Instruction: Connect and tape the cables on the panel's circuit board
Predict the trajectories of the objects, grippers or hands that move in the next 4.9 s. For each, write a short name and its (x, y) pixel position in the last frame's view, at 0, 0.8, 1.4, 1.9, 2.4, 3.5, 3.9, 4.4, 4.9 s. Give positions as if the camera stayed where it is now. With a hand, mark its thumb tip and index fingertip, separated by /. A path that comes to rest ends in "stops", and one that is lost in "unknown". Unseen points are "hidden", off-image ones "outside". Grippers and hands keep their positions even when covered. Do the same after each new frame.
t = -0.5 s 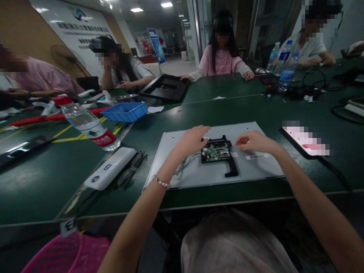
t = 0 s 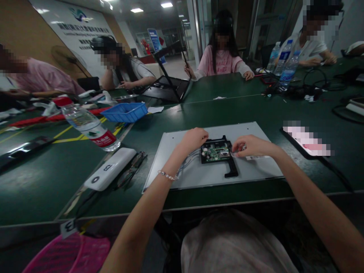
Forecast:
small white tape piece: hidden (206, 136) (206, 136) (206, 136) (206, 136) (221, 135) (226, 134) (226, 133) (221, 139)
small white tape piece: (234, 155) (234, 155) (242, 147) stops
left hand: (206, 138)/(206, 140) (200, 132)/(202, 133) (182, 146)/(184, 140) (178, 145)/(184, 143) (201, 156)/(202, 129) (203, 161)/(204, 138) stops
right hand: (238, 156)/(234, 154) (235, 156)/(234, 154) (246, 147)/(245, 147) (247, 141)/(247, 142) (236, 134)/(233, 131) (225, 128)/(225, 130) (230, 135)/(226, 133) (227, 131)/(226, 133) (222, 140)/(219, 141)

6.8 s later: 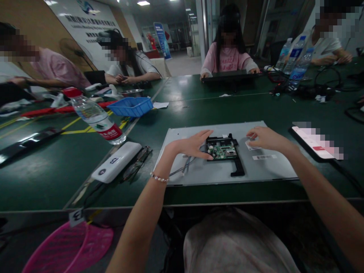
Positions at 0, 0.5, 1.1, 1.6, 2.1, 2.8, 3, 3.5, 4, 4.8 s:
small white tape piece: (250, 144) (249, 145) (243, 149) (241, 153) stops
left hand: (212, 160)/(213, 131) (217, 156)/(220, 131) (225, 160)/(235, 142) (232, 160)/(242, 153) (234, 161)/(242, 156) (233, 161)/(244, 156) (233, 161)/(243, 156) (233, 161)/(243, 153) (211, 142)/(213, 129) (212, 152)/(211, 133)
right hand: (248, 143)/(247, 138) (251, 144)/(247, 142) (246, 149)/(240, 149) (243, 153)/(233, 139) (243, 152)/(236, 145) (244, 150)/(236, 144) (243, 152)/(235, 145) (243, 151)/(234, 138) (234, 136)/(229, 134) (229, 129)/(225, 131)

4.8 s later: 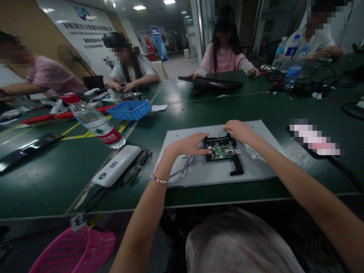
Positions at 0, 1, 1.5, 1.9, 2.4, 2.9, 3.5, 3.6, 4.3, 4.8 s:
small white tape piece: (224, 136) (224, 136) (224, 136) (224, 129) (222, 128) (211, 136) stops
small white tape piece: (238, 152) (241, 151) (248, 144) (248, 144) (248, 144) hidden hidden hidden (248, 143) (247, 144)
left hand: (211, 153)/(210, 134) (210, 153)/(210, 135) (209, 157)/(209, 135) (209, 161)/(209, 136) stops
right hand: (227, 129)/(223, 131) (244, 150)/(243, 151) (244, 134)/(243, 132) (229, 132)/(225, 131) (224, 128)/(221, 129) (215, 137)/(212, 138) (213, 138)/(210, 140) (214, 138)/(210, 141) (248, 140)/(250, 139) (249, 144)/(247, 144)

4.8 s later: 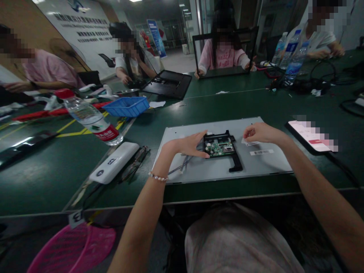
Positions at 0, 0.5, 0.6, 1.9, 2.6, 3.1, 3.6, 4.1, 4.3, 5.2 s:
long white tape strip: hidden hidden hidden hidden hidden hidden (183, 143) (190, 141) (191, 149) (192, 155)
small white tape piece: (246, 141) (239, 148) stops
left hand: (208, 158)/(208, 131) (209, 158)/(207, 130) (208, 158)/(207, 130) (208, 158)/(208, 131) (209, 158)/(208, 132) (208, 157)/(207, 131) (183, 142)/(187, 134) (181, 135)/(183, 135) (188, 143)/(188, 143) (191, 157)/(192, 156)
right hand: (248, 140)/(245, 141) (241, 147)/(238, 148) (240, 147)/(237, 147) (238, 148)/(236, 146) (239, 149)/(236, 149) (238, 149)/(237, 148) (236, 143)/(235, 145) (236, 137)/(234, 139) (234, 137)/(232, 139) (198, 175)/(195, 165)

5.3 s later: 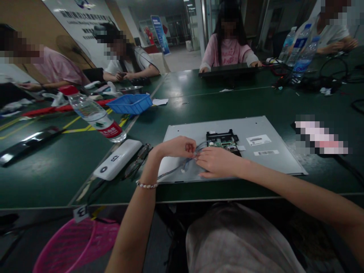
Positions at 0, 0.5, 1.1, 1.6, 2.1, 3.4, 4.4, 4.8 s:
long white tape strip: (195, 155) (194, 157) (195, 157) (195, 157) (194, 155) (185, 140) stops
small white tape piece: (241, 148) (241, 148) (241, 148) (241, 148) (241, 148) (251, 141) stops
left hand: (193, 157)/(192, 155) (191, 153)/(191, 153) (188, 152)/(188, 152) (190, 150)/(188, 151) (191, 140)/(190, 141) (194, 132)/(197, 129) (217, 125)/(214, 126) (215, 131)/(215, 118)
right hand: (199, 176)/(197, 166) (200, 180)/(199, 168) (203, 182)/(207, 174) (204, 173)/(207, 172) (241, 133)/(237, 136) (252, 135)/(250, 135) (252, 134)/(248, 134) (252, 140)/(247, 134)

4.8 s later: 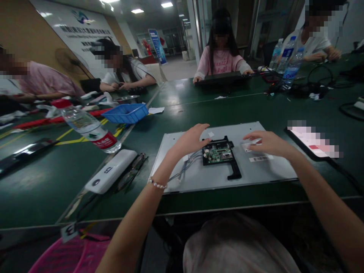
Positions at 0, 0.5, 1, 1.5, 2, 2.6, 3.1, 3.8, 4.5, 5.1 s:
small white tape piece: (211, 134) (211, 134) (211, 134) (211, 134) (208, 135) (211, 134) (211, 134) (211, 134) (213, 135) (228, 134)
left hand: (211, 139)/(210, 126) (209, 166)/(213, 135) (210, 167)/(212, 137) (210, 167)/(213, 137) (210, 168)/(213, 137) (188, 138)/(190, 130) (182, 145)/(187, 145) (205, 157)/(206, 133) (206, 165)/(209, 140) (206, 166)/(207, 140)
right hand: (248, 147)/(243, 141) (248, 147)/(245, 145) (248, 146)/(247, 146) (232, 139)/(230, 137) (213, 135)/(212, 137) (225, 134)/(224, 135) (241, 141)/(236, 140) (249, 142)/(246, 143) (216, 138)/(214, 137) (232, 133)/(231, 134)

